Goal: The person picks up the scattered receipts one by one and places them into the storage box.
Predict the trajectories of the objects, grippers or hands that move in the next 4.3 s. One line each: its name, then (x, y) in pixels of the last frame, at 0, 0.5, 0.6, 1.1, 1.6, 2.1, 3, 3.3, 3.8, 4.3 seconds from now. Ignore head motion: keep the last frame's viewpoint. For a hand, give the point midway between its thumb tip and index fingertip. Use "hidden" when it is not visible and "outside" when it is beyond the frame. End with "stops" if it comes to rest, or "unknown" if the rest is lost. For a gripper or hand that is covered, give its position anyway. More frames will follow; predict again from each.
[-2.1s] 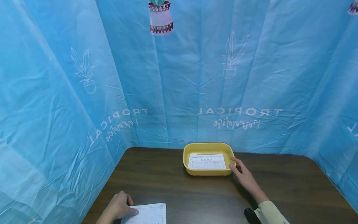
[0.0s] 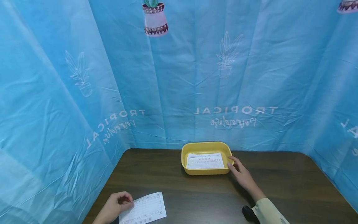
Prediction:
white paper receipt: (143, 210) (143, 205) (144, 204) (145, 199) (148, 194) (155, 187) (168, 178) (172, 175) (183, 168) (187, 166)
left hand: (134, 202) (134, 197) (135, 195) (138, 190) (141, 185) (147, 180) (161, 170) (166, 166) (176, 160) (181, 159)

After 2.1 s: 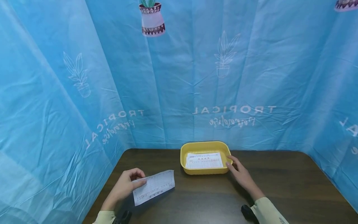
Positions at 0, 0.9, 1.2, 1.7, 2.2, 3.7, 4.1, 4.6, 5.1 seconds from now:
white paper receipt: (153, 187) (167, 178) (171, 175) (181, 168) (185, 166) (195, 161) (199, 159) (203, 160) (206, 161)
left hand: (146, 180) (159, 170) (164, 166) (175, 160) (179, 159) (188, 154) (193, 152) (197, 151) (198, 157)

